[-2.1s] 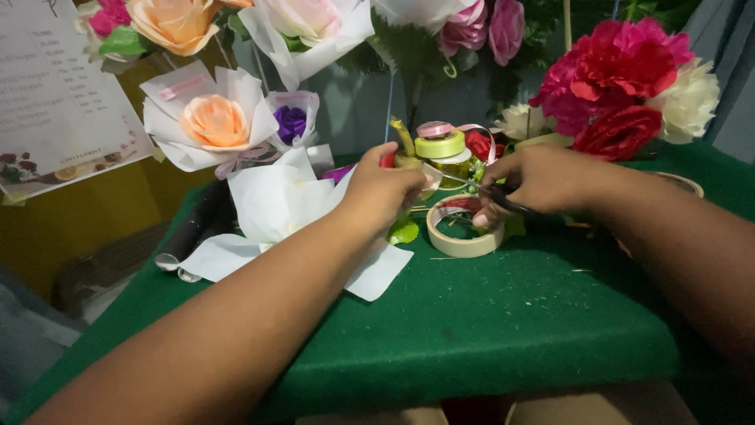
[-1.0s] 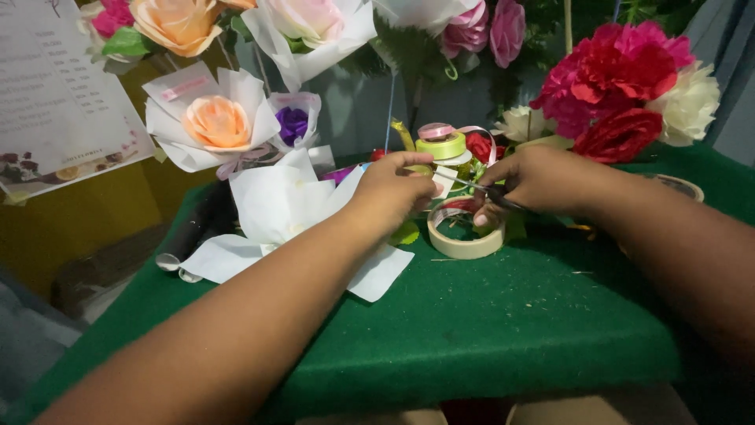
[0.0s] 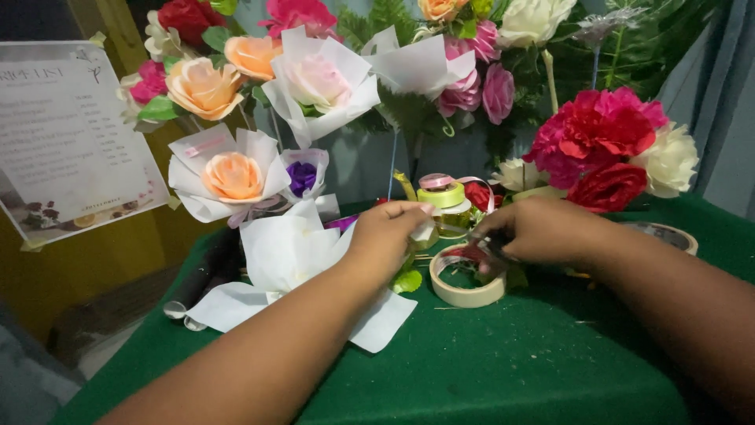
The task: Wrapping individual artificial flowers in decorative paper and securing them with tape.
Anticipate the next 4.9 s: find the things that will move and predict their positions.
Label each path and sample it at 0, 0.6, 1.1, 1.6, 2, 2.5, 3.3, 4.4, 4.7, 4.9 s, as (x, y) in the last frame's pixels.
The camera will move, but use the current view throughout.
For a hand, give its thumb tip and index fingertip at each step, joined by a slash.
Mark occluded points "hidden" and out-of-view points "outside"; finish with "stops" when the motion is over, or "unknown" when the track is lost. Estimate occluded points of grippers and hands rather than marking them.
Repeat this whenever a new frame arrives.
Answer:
black-handled scissors: (488, 241) (499, 199) (508, 196) (501, 214) (500, 217) (495, 223) (501, 228) (522, 192) (504, 200) (490, 210)
small piece of masking tape: (423, 229) (446, 263) hidden hidden hidden hidden hidden (431, 230) (449, 223) (456, 237)
left hand: (435, 213)/(435, 210) (463, 228)/(470, 238) (451, 267)/(440, 272) (448, 258)/(444, 260) (446, 258)/(440, 262) (444, 256)/(437, 262) (444, 258)/(443, 259) (429, 223)/(430, 210) (436, 221)/(427, 190) (442, 237)/(437, 197)
right hand: (479, 267)/(474, 243) (481, 225)/(474, 191) (490, 216)/(483, 186) (490, 238)/(475, 217) (492, 246)/(475, 219) (489, 255)/(474, 229) (485, 269)/(479, 234) (490, 209)/(494, 170) (478, 224)/(469, 185) (467, 245)/(458, 199)

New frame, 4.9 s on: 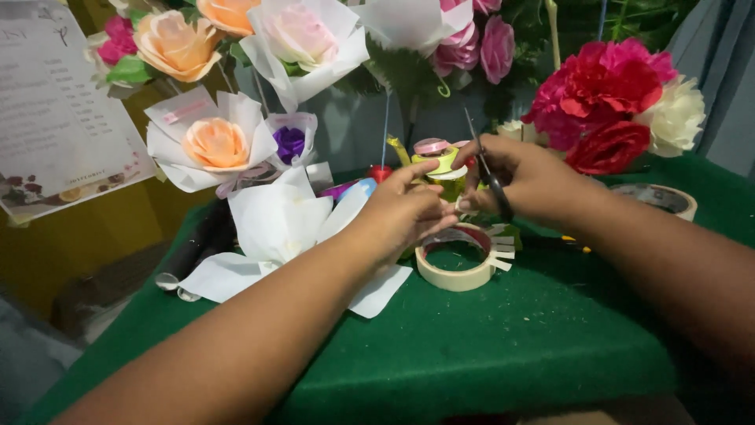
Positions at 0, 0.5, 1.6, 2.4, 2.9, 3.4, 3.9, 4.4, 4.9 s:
black-handled scissors: (490, 178) (488, 173) (496, 167) (483, 198) (489, 199) (489, 199) (490, 202) (485, 213) (496, 186)
small piece of masking tape: (454, 207) (463, 207) (458, 203) (422, 185) (437, 187) (440, 189) (438, 189) (424, 176) (420, 170)
left hand: (439, 207)/(434, 166) (445, 212)/(441, 174) (446, 213)/(451, 198) (417, 178)/(418, 178) (428, 184)/(430, 182) (431, 184)/(434, 183) (430, 188)/(432, 187) (430, 187)/(419, 167) (416, 175)/(409, 161)
right hand: (465, 215)/(456, 167) (475, 200)/(465, 176) (471, 193)/(467, 162) (472, 228)/(474, 184) (468, 227)/(469, 190) (471, 229)/(466, 197) (474, 231)/(468, 203) (465, 245)/(461, 207) (471, 212)/(460, 173)

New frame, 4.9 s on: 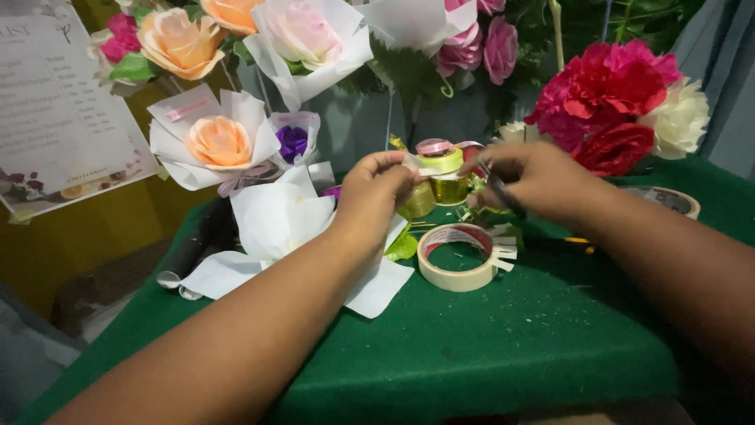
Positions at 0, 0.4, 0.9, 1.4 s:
black-handled scissors: (495, 184) (498, 163) (492, 179) (491, 188)
small piece of masking tape: (421, 169) (449, 183) (440, 210) (440, 210)
left hand: (417, 173)/(411, 160) (452, 197)/(450, 172) (434, 236)/(443, 206) (428, 240)/(444, 207)
right hand: (471, 210)/(460, 171) (466, 193)/(465, 155) (489, 211)/(474, 186) (488, 215)/(467, 194)

